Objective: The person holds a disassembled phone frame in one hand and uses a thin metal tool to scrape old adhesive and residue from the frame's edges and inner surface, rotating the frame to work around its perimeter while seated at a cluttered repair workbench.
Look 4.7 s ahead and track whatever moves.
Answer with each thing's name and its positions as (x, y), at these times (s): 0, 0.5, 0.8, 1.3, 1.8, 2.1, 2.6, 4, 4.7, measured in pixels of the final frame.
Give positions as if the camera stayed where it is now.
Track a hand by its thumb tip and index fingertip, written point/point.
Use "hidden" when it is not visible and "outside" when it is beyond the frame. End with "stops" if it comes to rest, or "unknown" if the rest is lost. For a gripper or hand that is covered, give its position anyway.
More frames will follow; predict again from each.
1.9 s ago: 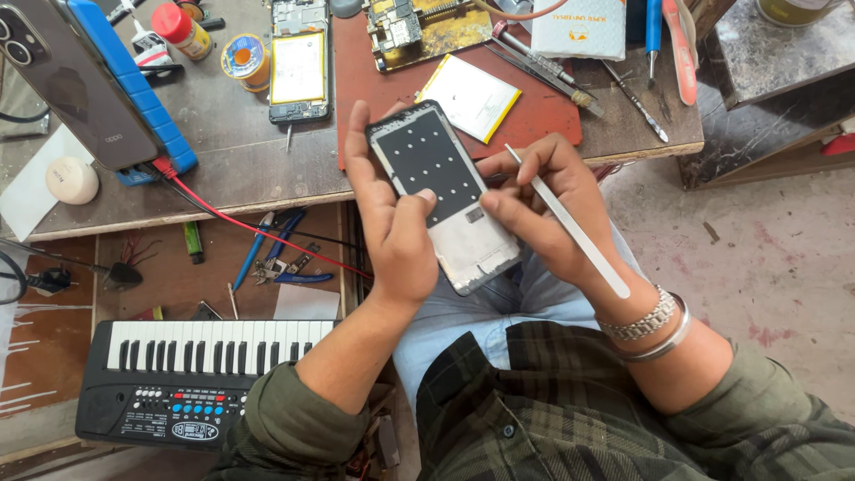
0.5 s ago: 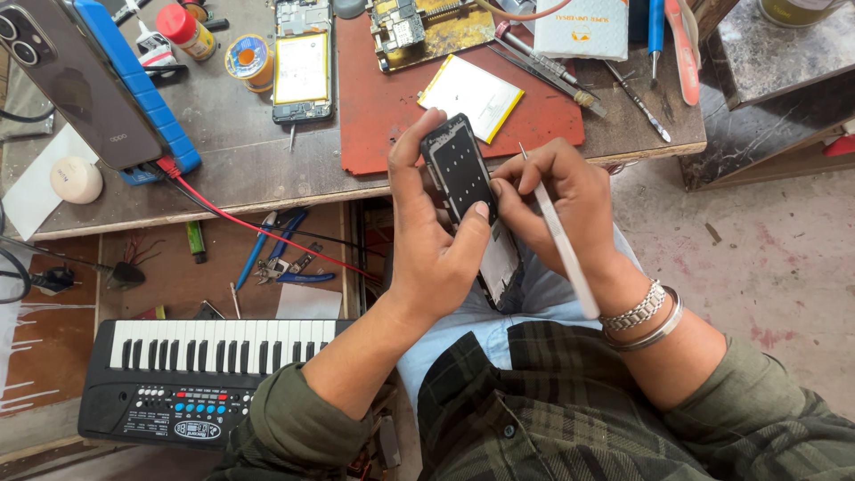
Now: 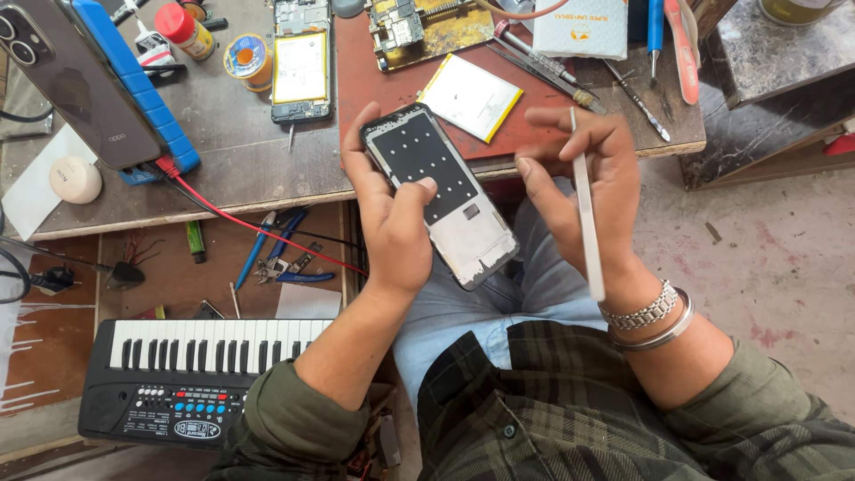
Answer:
disassembled phone frame: (440, 195) (398, 167) (404, 168) stops
metal tweezers: (585, 207) (609, 229) (555, 220) (563, 212) (565, 216) (579, 210) (570, 215) (557, 203) (558, 211)
left hand: (421, 186)/(375, 105) (383, 158)/(322, 91) (381, 162)/(325, 94) (384, 166)/(334, 97) (385, 168)/(333, 101) (386, 169)/(335, 101) (388, 169)/(337, 102) (394, 169)/(347, 104) (392, 166)/(349, 103)
right hand: (528, 164)/(568, 147) (554, 159)/(521, 154) (495, 195)/(502, 179) (496, 202)/(513, 195) (499, 208)/(515, 203) (505, 204)/(524, 200) (502, 208)/(520, 203) (484, 191)/(510, 191) (488, 198)/(511, 196)

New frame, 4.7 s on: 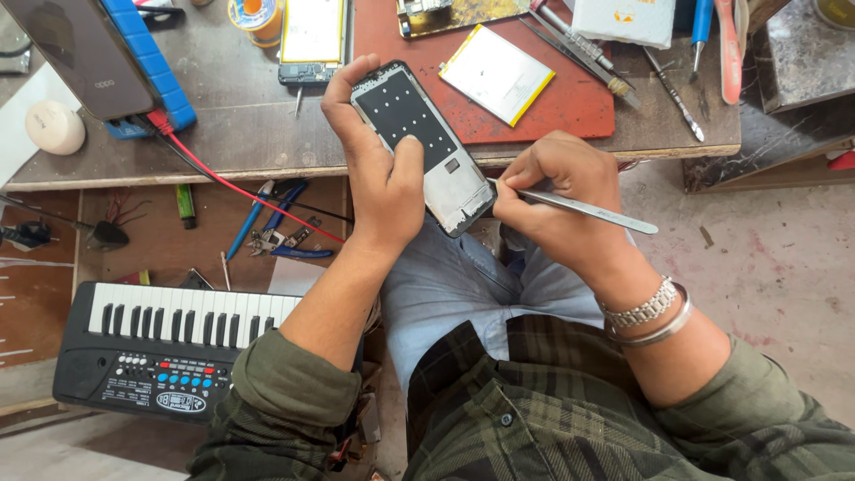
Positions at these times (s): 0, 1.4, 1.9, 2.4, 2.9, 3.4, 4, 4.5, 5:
disassembled phone frame: (422, 147) (454, 169) (555, 288) (474, 196) (516, 235) (438, 148) (448, 155) (443, 225) (399, 166)
metal tweezers: (573, 204) (676, 216) (797, 269) (725, 304) (625, 268) (640, 236) (625, 199) (623, 219) (681, 223)
left hand: (403, 142)/(363, 70) (422, 162)/(362, 61) (479, 278)/(350, 23) (459, 215)/(327, 104) (499, 242)/(448, 131) (419, 150)/(334, 85) (465, 225)/(340, 112) (492, 272)/(424, 152) (436, 191)/(396, 125)
right hand: (500, 185)/(525, 185) (593, 182)/(612, 169) (790, 183)/(678, 197) (606, 247)/(657, 228) (557, 176)/(595, 209) (577, 173)/(613, 169) (546, 157)/(591, 149) (538, 179)/(579, 173) (600, 166)/(624, 168)

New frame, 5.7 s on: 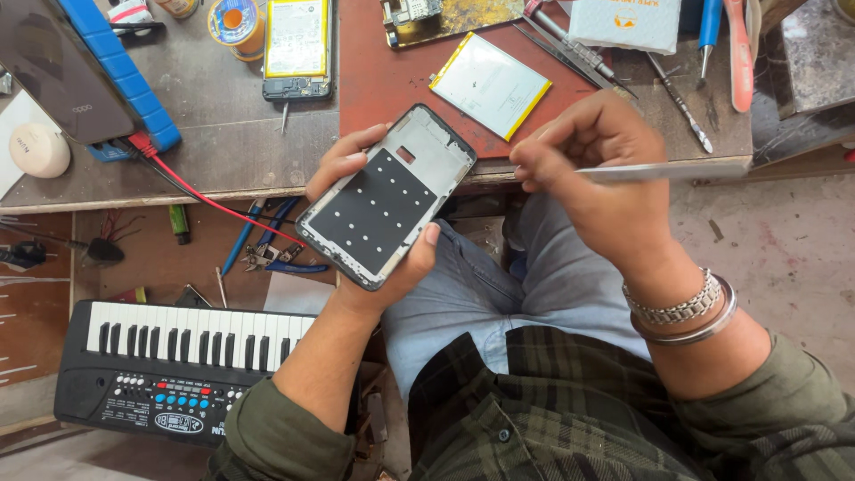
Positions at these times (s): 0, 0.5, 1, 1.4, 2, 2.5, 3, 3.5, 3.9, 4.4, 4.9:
disassembled phone frame: (387, 196) (413, 211) (425, 217) (424, 217) (391, 197) (380, 187) (385, 191) (388, 185) (391, 183) (391, 182) (383, 181)
metal tweezers: (633, 172) (599, 174) (586, 175) (584, 169) (570, 177) (570, 180) (580, 177) (571, 167) (564, 148) (536, 135) (578, 141)
left hand: (435, 220)/(360, 166) (461, 237)/(395, 190) (469, 241)/(414, 210) (467, 243)/(414, 210) (441, 225)/(372, 173) (426, 221)/(357, 161) (432, 219)/(363, 155) (435, 211)/(363, 148) (434, 209)/(366, 145) (434, 210)/(369, 144) (412, 212)/(362, 137)
right hand: (537, 147)/(553, 138) (550, 138)/(528, 154) (513, 163)/(522, 162) (509, 158)/(524, 163) (501, 155)/(507, 154) (500, 156)/(509, 155) (504, 162)/(516, 161) (497, 149)/(506, 147) (485, 135)/(501, 139) (470, 121)/(483, 123) (502, 116)/(512, 98)

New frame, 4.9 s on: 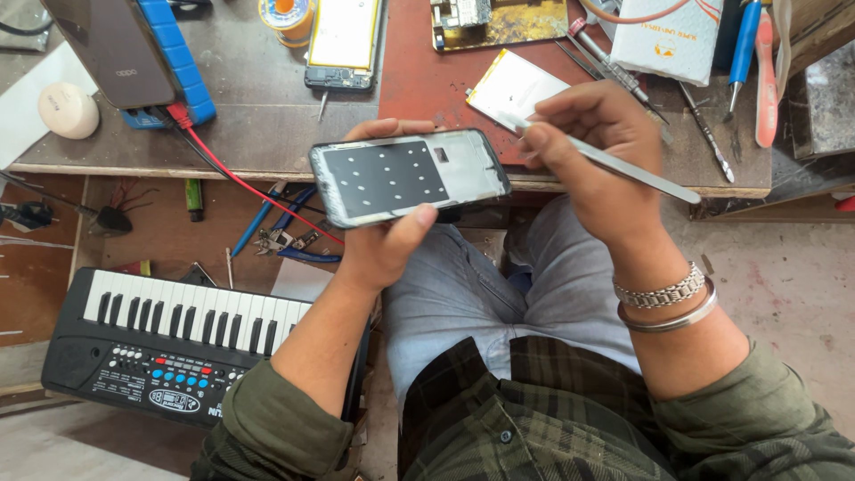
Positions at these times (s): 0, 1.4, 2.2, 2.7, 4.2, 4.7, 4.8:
disassembled phone frame: (410, 178) (422, 198) (421, 197) (423, 197) (418, 183) (419, 191) (418, 191)
metal tweezers: (604, 159) (604, 225) (576, 228) (582, 223) (594, 208) (612, 217) (610, 216)
left hand: (435, 211)/(395, 133) (462, 233)/(410, 165) (459, 229)/(409, 163) (458, 227)/(408, 164) (447, 218)/(404, 146) (447, 226)/(405, 156) (448, 226)/(406, 157)
right hand: (534, 128)/(544, 111) (538, 197)/(543, 185) (527, 191)/(533, 186) (524, 188)/(527, 179) (535, 176)/(538, 156) (536, 195)/(543, 182) (534, 195)/(543, 185)

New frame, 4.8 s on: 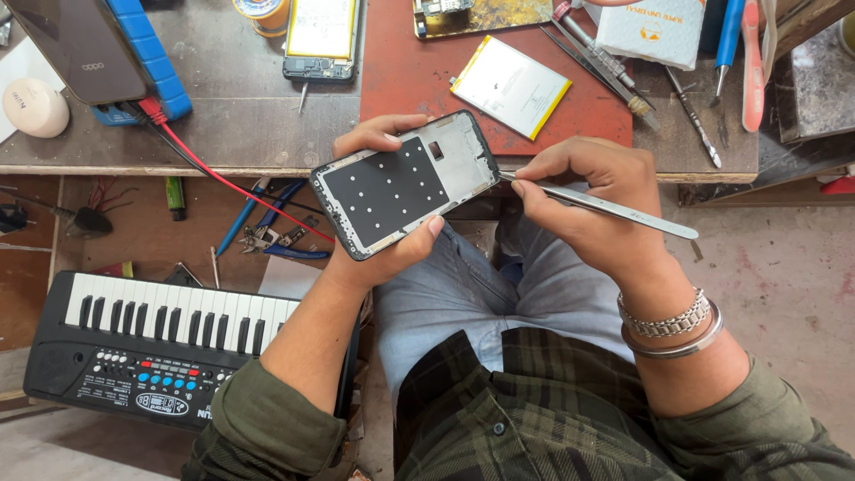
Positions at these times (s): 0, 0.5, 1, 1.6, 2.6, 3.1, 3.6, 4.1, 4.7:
disassembled phone frame: (405, 184) (407, 184) (408, 182) (407, 182) (408, 182) (409, 180) (406, 179) (393, 175) (421, 204)
metal tweezers: (598, 204) (598, 189) (581, 178) (589, 173) (563, 156) (556, 148) (558, 152) (632, 173) (584, 196)
left hand: (436, 219)/(390, 149) (438, 218)/(392, 151) (439, 217)/(392, 150) (439, 215)/(390, 148) (440, 217)/(393, 150) (441, 216)/(392, 149) (437, 216)/(391, 146) (402, 220)/(371, 136) (435, 246)/(405, 162)
right hand: (522, 185)/(531, 175) (517, 173)/(524, 165) (509, 156)/(512, 145) (510, 155)/(520, 152) (497, 135)/(501, 127) (486, 124)/(496, 116) (483, 130)/(496, 123) (573, 100)/(555, 79) (519, 151)/(558, 143)

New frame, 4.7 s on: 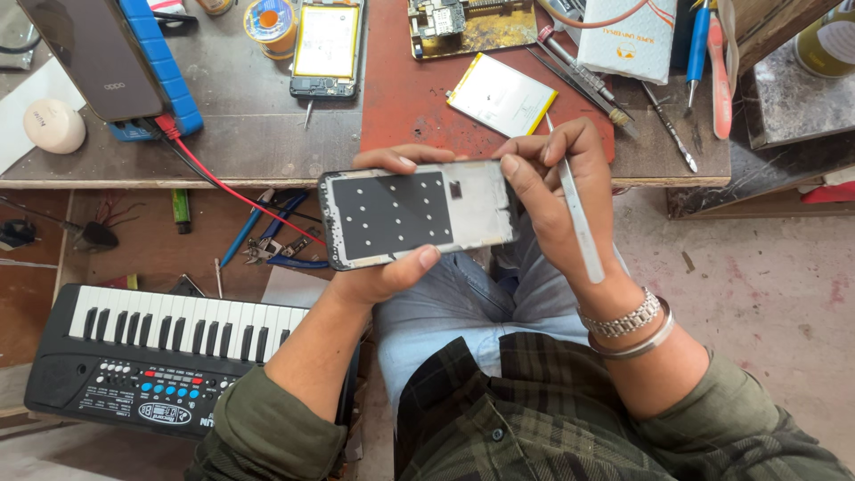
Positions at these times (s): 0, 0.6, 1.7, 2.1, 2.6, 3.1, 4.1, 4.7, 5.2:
disassembled phone frame: (419, 212) (402, 195) (415, 205) (401, 200) (408, 202) (396, 191) (375, 135) (388, 131) (388, 133)
metal tweezers: (573, 203) (601, 202) (573, 226) (591, 217) (546, 235) (555, 233) (653, 214) (559, 219) (551, 217)
left hand: (434, 251)/(404, 172) (394, 229)/(382, 149) (413, 239)/(404, 151) (385, 229)/(392, 146) (411, 234)/(409, 149) (383, 208)/(399, 126) (382, 128)/(378, 109) (380, 128)/(344, 72) (381, 128)/(324, 73)
right hand: (511, 162)/(547, 154) (524, 170)/(554, 159) (509, 170)/(550, 183) (533, 160)/(575, 167) (504, 191)/(544, 206) (516, 184)/(547, 195) (610, 153)/(577, 130) (504, 195)/(503, 175) (495, 196)/(506, 191)

